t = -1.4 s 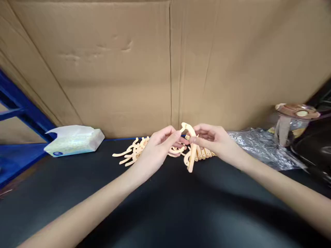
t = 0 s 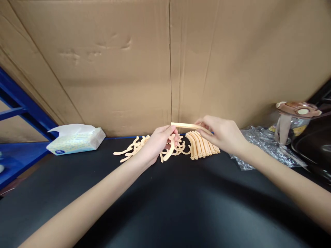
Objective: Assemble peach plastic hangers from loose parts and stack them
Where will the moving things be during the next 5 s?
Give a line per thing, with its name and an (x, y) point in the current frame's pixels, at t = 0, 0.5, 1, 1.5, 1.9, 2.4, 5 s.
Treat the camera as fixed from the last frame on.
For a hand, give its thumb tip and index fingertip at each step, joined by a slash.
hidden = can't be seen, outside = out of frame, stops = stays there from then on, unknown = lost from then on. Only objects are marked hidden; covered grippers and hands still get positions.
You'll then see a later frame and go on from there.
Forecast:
partly assembled peach plastic hanger: (186, 127) (200, 146) hidden hidden hidden hidden hidden
peach curved grooved hanger bar: hidden hidden (211, 127) (210, 139) (214, 142) stops
left hand: (177, 125)/(177, 134) (184, 136)/(179, 147) (151, 133)/(146, 138) (151, 139)/(149, 141) (177, 206)/(183, 182) (174, 209)/(182, 190) (174, 212)/(181, 194)
right hand: (200, 129)/(199, 127) (196, 136)/(195, 146) (214, 130)/(215, 128) (215, 144)/(207, 146) (196, 194)/(186, 176) (195, 215)/(185, 185) unknown

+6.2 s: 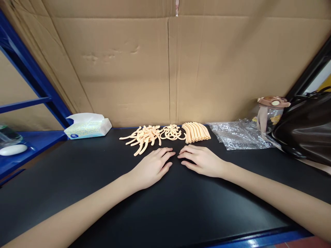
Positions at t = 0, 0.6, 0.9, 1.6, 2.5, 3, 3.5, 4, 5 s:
peach curved grooved hanger bar: hidden hidden hidden hidden hidden hidden (199, 127) (199, 123) (178, 159)
peach curved grooved hanger bar: (205, 130) (205, 130) (205, 130) (205, 130) (205, 130) (205, 129) (201, 127) (201, 121) (178, 156)
right hand: (183, 163)/(179, 159) (184, 163)/(178, 159) (185, 164)/(178, 159) (184, 159)/(180, 158) (207, 129)/(206, 127) (194, 127)/(204, 125) (196, 128)/(202, 125) (203, 126)/(204, 120) (184, 160)/(180, 156)

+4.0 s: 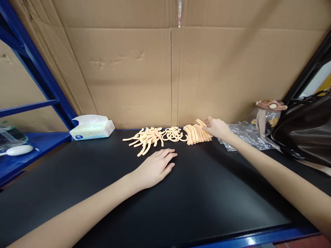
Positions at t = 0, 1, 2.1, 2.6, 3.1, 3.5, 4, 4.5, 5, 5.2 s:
peach curved grooved hanger bar: (201, 125) (181, 158) (182, 158) (182, 158) (182, 158) (182, 158) (183, 157) (186, 158) stops
peach curved grooved hanger bar: (203, 123) (181, 155) (182, 155) (182, 155) (182, 155) (182, 155) (183, 153) (178, 153) (180, 153) (184, 154)
peach S-shaped hanger arm: hidden hidden hidden hidden (145, 139) (149, 132) (166, 136) (181, 160) (177, 163) (174, 169)
left hand: (174, 164)/(178, 156) (173, 161)/(176, 156) (175, 163)/(176, 156) (152, 138)/(148, 142) (151, 138)/(148, 140) (150, 134)/(146, 137) (161, 138)/(158, 145) (163, 164)/(161, 166) (162, 163)/(159, 167) (162, 164)/(157, 169)
right hand: (204, 127)/(205, 122) (187, 159)/(183, 155) (185, 160)/(184, 158) (185, 159)/(183, 157) (185, 160)/(182, 156) (185, 159)/(183, 156) (185, 158)/(183, 155) (190, 149)/(188, 148) (188, 160)/(186, 156) (186, 166)/(185, 160)

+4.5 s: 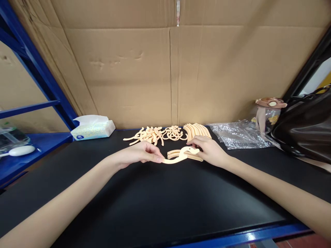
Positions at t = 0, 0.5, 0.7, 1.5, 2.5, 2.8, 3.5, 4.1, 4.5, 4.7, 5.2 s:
peach S-shaped hanger arm: (180, 157) (177, 160) (175, 165) (172, 166) (172, 166) (172, 166) (171, 169) (171, 169) (171, 168) (165, 169) (162, 166)
peach S-shaped hanger arm: hidden hidden hidden hidden (152, 144) (167, 166) (171, 166) (171, 165) (171, 165) (164, 165) (159, 164)
left hand: (163, 162)/(162, 164) (162, 161)/(160, 165) (162, 162)/(158, 167) (155, 154)/(150, 160) (152, 149)/(146, 155) (165, 173)/(158, 175) (167, 171)/(164, 167) (167, 171)/(167, 167) (169, 171)/(168, 168) (162, 171)/(159, 169) (157, 166)/(154, 165)
right hand: (190, 147)/(188, 146) (188, 158)/(186, 154) (187, 164)/(185, 158) (184, 175)/(184, 170) (186, 158)/(182, 152) (184, 165)/(179, 157) (183, 169)/(185, 169) (183, 166)/(183, 166) (183, 167)/(181, 167) (184, 173)/(175, 168) (185, 169)/(179, 166)

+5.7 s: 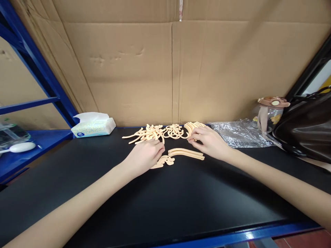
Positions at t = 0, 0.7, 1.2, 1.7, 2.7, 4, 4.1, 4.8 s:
peach curved grooved hanger bar: (187, 154) (187, 154) (187, 154) (187, 154) (187, 154) (191, 164) stops
small peach hanger hook: hidden (178, 129) (175, 114) (183, 146) (187, 146) stops
left hand: (163, 148)/(162, 153) (154, 152)/(161, 153) (156, 149)/(162, 149) (173, 143)/(177, 146) (175, 156)/(176, 151) (176, 162)/(180, 156) (181, 171)/(186, 161) (195, 189)/(195, 174)
right hand: (190, 141)/(189, 142) (180, 130)/(180, 134) (180, 119)/(178, 121) (194, 145)/(193, 148) (188, 144)/(185, 142) stops

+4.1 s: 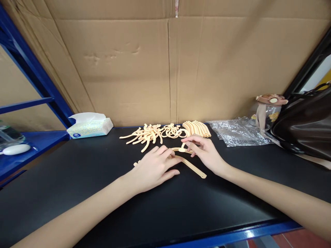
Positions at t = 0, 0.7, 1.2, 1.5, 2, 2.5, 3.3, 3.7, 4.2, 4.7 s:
peach curved grooved hanger bar: (188, 164) (187, 166) (177, 173) (169, 160) (169, 157) (171, 158) (173, 161) (174, 161) (175, 161) (177, 162)
small peach hanger hook: (184, 146) (184, 146) (184, 146) (184, 147) (184, 146) (183, 152) stops
left hand: (178, 171)/(183, 161) (191, 190)/(192, 174) (179, 175)/(179, 176) (170, 164)/(170, 163) (169, 161)/(165, 167) (170, 162)/(172, 162) (169, 164)/(170, 163) (169, 163)/(168, 164) (172, 164)/(169, 163) (176, 166)/(172, 163)
right hand: (186, 143)/(181, 142) (186, 142)/(182, 143) (184, 144)/(182, 144) (184, 147)/(182, 143) (185, 147)/(179, 139) (184, 151)/(180, 149) (183, 153)/(181, 153) stops

